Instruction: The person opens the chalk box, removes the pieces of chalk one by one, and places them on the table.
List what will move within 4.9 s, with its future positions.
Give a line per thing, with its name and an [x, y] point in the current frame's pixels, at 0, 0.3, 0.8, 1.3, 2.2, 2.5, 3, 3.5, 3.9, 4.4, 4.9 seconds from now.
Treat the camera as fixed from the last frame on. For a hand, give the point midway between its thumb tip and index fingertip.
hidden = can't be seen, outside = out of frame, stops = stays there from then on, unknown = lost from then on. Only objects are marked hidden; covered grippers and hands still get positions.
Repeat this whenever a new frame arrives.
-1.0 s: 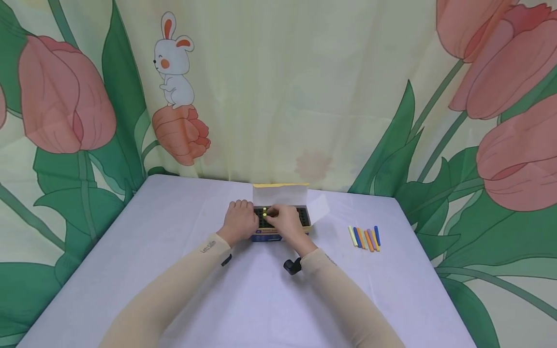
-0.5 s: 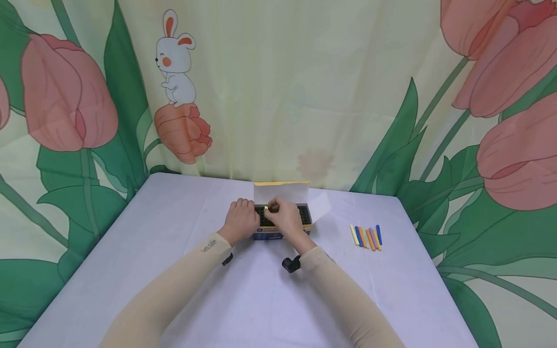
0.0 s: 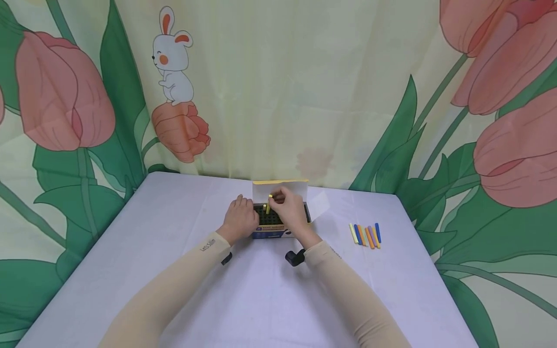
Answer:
yellow chalk stick: [269, 204] [274, 200] [296, 196] [325, 198] [346, 211] [348, 225] [349, 232] stops
right hand: [272, 198] [277, 193] [303, 185] [334, 186] [354, 201] [353, 211] [351, 220] [353, 218] [352, 207] [326, 184] [288, 197]

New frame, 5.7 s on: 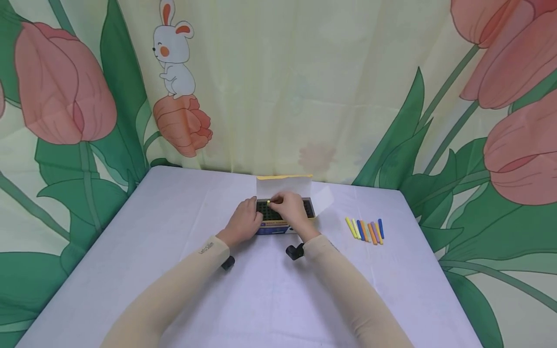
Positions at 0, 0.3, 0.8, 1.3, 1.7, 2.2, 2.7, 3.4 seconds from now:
yellow chalk stick: [268, 204] [269, 204] [268, 203] [268, 202] [269, 200] [269, 198] [281, 185] [309, 178]
right hand: [271, 204] [271, 203] [271, 202] [271, 201] [271, 198] [272, 194] [286, 178] [324, 169]

